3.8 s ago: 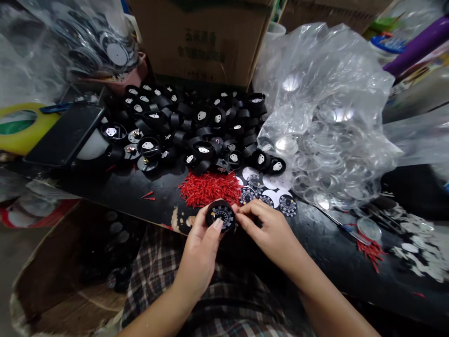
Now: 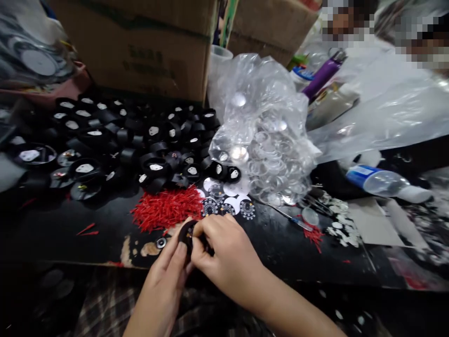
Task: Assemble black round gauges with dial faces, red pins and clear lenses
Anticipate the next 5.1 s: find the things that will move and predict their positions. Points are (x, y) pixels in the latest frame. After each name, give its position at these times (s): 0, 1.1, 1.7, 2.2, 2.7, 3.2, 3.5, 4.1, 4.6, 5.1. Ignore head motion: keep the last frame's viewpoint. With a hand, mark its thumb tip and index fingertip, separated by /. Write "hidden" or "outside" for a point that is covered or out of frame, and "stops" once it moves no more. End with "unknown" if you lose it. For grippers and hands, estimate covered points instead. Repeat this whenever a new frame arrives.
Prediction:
black round gauge with dial face: (189, 236) (203, 245) hidden hidden hidden hidden hidden hidden hidden hidden
black round gauge casing: (156, 168) (156, 168) (156, 168) (181, 214) (186, 243) (180, 236) (174, 230) (189, 236) (178, 244) (175, 235)
black printed dial face: hidden hidden hidden hidden (213, 208) (219, 209) (205, 226) (194, 239) (181, 243) (175, 234)
left hand: (183, 242)/(186, 227) (209, 252)/(210, 224) (97, 273)/(92, 247) (182, 228)/(175, 185) (175, 243)/(188, 226) (162, 228)/(188, 220) (158, 226)/(175, 211) (193, 244)/(194, 223) (177, 242)/(179, 231) (175, 234)/(180, 228)
right hand: (200, 237)/(196, 244) (207, 222)/(209, 236) (175, 244)/(173, 256) (200, 220)/(192, 225) (211, 216)/(212, 202) (226, 208)/(221, 210) (209, 226)/(202, 213) (198, 229)/(207, 229) (208, 219)/(207, 222) (197, 229)/(195, 231)

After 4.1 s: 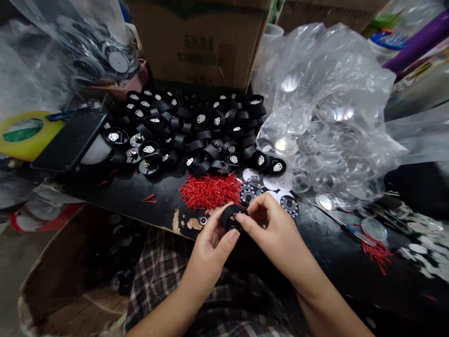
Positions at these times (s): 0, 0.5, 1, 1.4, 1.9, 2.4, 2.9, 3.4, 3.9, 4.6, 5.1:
black round gauge casing: (230, 218) (219, 223) (216, 215) (215, 220) (224, 214) (224, 221) (213, 211) (222, 215) (231, 215) (246, 220) (243, 230)
black printed dial face: (235, 222) (221, 223) (216, 214) (217, 220) (230, 215) (222, 212) (214, 210) (227, 217) (235, 218) (246, 219) (244, 223)
red pointer pin: hidden hidden (231, 211) (233, 216) (228, 220) (221, 216) (212, 211) (225, 214) (235, 215) (245, 218) (243, 222)
clear round lens: hidden hidden hidden hidden hidden hidden hidden hidden hidden (253, 202) (247, 233)
left hand: (235, 226)/(235, 207) (219, 222)/(220, 212) (216, 214)/(221, 209) (212, 220)/(214, 207) (229, 221)/(229, 206) (229, 226)/(229, 212) (208, 212)/(216, 200) (219, 218)/(224, 203) (230, 220)/(228, 206) (235, 215)/(244, 211) (247, 236)/(247, 209)
right hand: (239, 214)/(247, 215) (245, 206)/(244, 210) (236, 213)/(234, 215) (237, 217)/(238, 224) (237, 222)/(236, 231) (235, 228)/(237, 241) (233, 238)/(223, 208) (235, 219)/(230, 218) (245, 215)/(244, 221) (271, 206)/(265, 200) (249, 203)/(246, 219)

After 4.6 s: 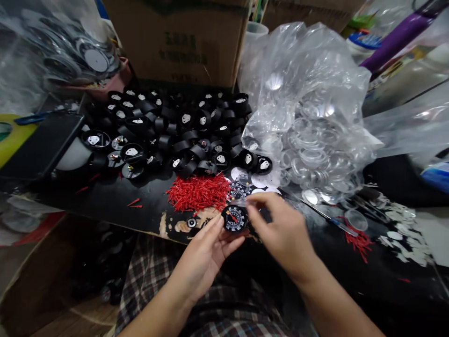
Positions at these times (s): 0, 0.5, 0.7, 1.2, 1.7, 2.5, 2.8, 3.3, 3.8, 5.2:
black round gauge casing: (234, 220) (230, 231) (229, 234) (227, 230) (226, 228) (229, 239) (226, 251) (177, 275) (175, 288) (185, 322)
black printed dial face: (234, 219) (232, 223) (231, 225) (228, 230) (227, 227) (230, 238) (226, 250) (178, 269) hidden hidden
red pointer pin: (234, 218) (231, 222) (229, 224) (226, 229) (226, 226) (230, 238) (226, 250) (178, 269) hidden hidden
clear round lens: (241, 202) (234, 233) (234, 237) (228, 230) (227, 227) (230, 238) (226, 250) (178, 268) (177, 283) hidden
blue-handled screwdriver: (335, 223) (335, 223) (335, 223) (335, 223) (335, 223) (340, 219) (332, 218) (212, 298) (197, 287) (206, 319)
left hand: (224, 216)/(233, 212) (235, 236)/(234, 209) (235, 241)/(237, 213) (224, 225)/(231, 214) (224, 224)/(230, 212) (216, 226)/(225, 212) (210, 245)/(221, 223) (164, 267)/(180, 259) (170, 290)/(180, 266) (194, 310)/(194, 302)
right hand: (257, 205)/(252, 199) (235, 203)/(233, 220) (236, 203)/(235, 225) (231, 207)/(221, 215) (231, 254)/(229, 208) (338, 223)/(330, 210) (336, 225)/(327, 222) (226, 313)/(205, 302) (213, 302)/(194, 290) (215, 334)/(197, 327)

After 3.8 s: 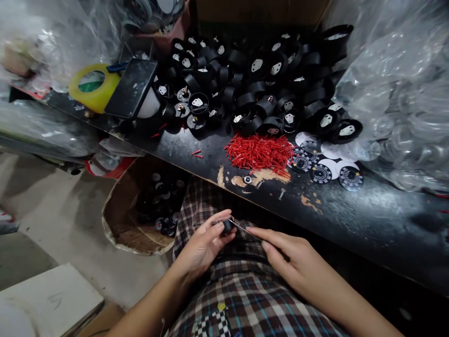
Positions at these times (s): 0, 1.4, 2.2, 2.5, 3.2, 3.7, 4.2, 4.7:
black round gauge casing: (226, 226) (226, 255) (220, 247) (219, 244) (227, 238) (227, 240) (217, 212) (222, 229)
blue-handled screwdriver: (246, 230) (247, 264) (234, 253) (244, 247) (245, 234) (251, 239) (243, 235) (240, 237)
left hand: (225, 224)/(228, 213) (236, 249)/(233, 245) (226, 240)/(228, 237) (213, 242)/(221, 224) (235, 250)/(231, 223) (224, 236)/(231, 230) (219, 214)/(218, 203) (221, 227)/(226, 216)
right hand: (265, 243)/(244, 232) (257, 269)/(239, 260) (243, 254)/(231, 249) (253, 250)/(242, 250) (232, 243)/(231, 226) (249, 247)/(238, 234) (254, 242)/(242, 233) (252, 244)/(239, 234)

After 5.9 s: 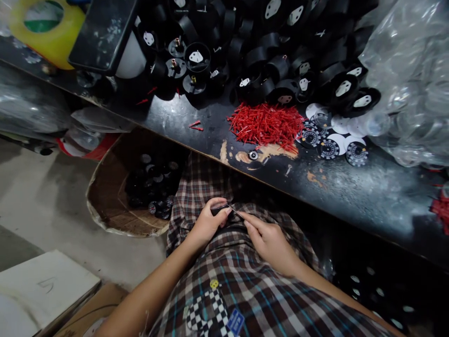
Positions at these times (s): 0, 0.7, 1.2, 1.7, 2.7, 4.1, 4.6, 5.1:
black round gauge casing: (220, 211) (227, 210) (227, 208) (266, 221) (288, 196) (306, 178) hidden hidden
black round gauge casing: (196, 57) (196, 57) (196, 57) (196, 57) (196, 57) (196, 57) (196, 57) (187, 44)
black printed dial face: hidden hidden hidden (267, 221) (288, 195) hidden hidden hidden
clear round lens: (220, 208) (229, 200) (228, 193) (282, 199) hidden (312, 179) hidden hidden
blue-handled screwdriver: (238, 213) (337, 199) (433, 185) (430, 195) stops
left hand: (230, 207)/(225, 201) (234, 206)/(229, 202) (235, 197)/(230, 196) (282, 211)/(281, 209) (294, 223)/(280, 170) (308, 189)/(314, 155) (177, 183)/(172, 169) (207, 58)/(188, 18)
right hand: (248, 224)/(234, 214) (250, 210)/(239, 207) (448, 194)/(440, 174) (305, 202)/(285, 195) unknown

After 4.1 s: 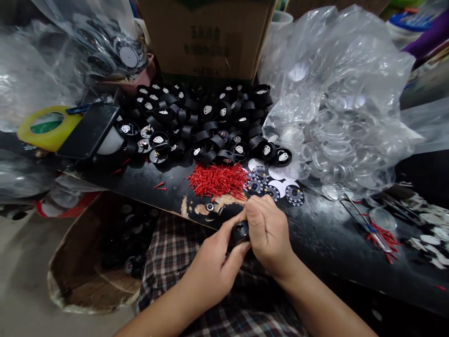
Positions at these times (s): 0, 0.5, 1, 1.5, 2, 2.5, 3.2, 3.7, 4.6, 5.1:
black round gauge casing: (159, 140) (159, 140) (150, 140) (224, 218) (226, 216) (222, 202) (234, 213) (224, 225) (220, 202) (218, 197)
black printed dial face: (272, 193) (272, 193) (272, 193) (272, 193) (283, 190) (251, 203) (237, 214) (229, 229) (222, 203) (218, 196)
red pointer pin: hidden hidden hidden hidden hidden hidden hidden hidden (238, 197) (229, 207)
left hand: (246, 244)/(249, 211) (145, 244)/(143, 228) (165, 146)/(151, 127) (225, 215)/(224, 204) (218, 205)/(226, 205) (213, 196)/(224, 190) (237, 215)/(239, 201) (226, 227)/(229, 212) (219, 203)/(221, 193) (218, 200)/(214, 185)
right hand: (249, 205)/(244, 228) (217, 210)/(211, 217) (216, 222)/(212, 231) (245, 207)/(242, 196) (276, 191)/(276, 182) (256, 196)/(252, 194) (239, 207)/(244, 206) (240, 220)/(233, 215) (239, 200)/(239, 204) (237, 205)/(236, 211)

